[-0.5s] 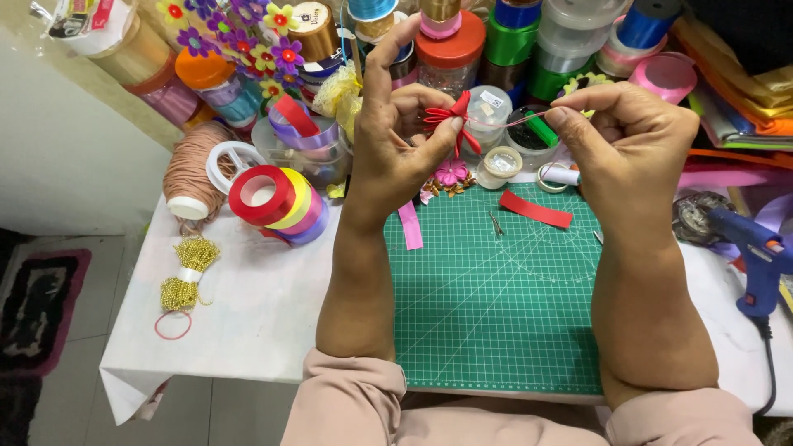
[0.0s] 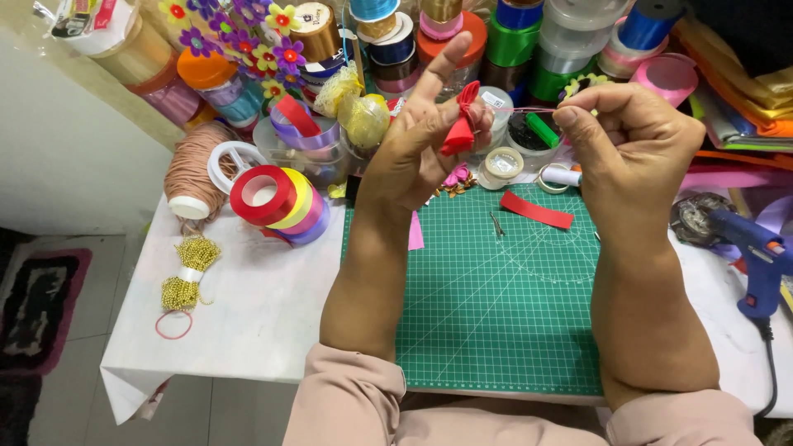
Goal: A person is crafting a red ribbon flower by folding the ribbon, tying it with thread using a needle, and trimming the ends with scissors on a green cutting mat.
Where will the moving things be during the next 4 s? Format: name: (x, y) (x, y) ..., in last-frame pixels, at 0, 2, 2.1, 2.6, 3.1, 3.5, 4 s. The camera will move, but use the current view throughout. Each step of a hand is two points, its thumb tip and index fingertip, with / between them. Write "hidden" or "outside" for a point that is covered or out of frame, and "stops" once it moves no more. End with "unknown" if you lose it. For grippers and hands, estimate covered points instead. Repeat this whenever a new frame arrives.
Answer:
red ribbon flower: (462, 121) (333, 86) (324, 84) (286, 91) (425, 110) (492, 129) (488, 120)
needle with pink thread: (538, 111) hidden hidden hidden (574, 128) (507, 141) (489, 161)
left hand: (460, 112)/(464, 38) (336, 78)/(258, 18) (324, 76)/(244, 21) (287, 81)/(193, 36) (431, 102)/(353, 19) (499, 133)/(453, 42) (492, 124)/(435, 26)

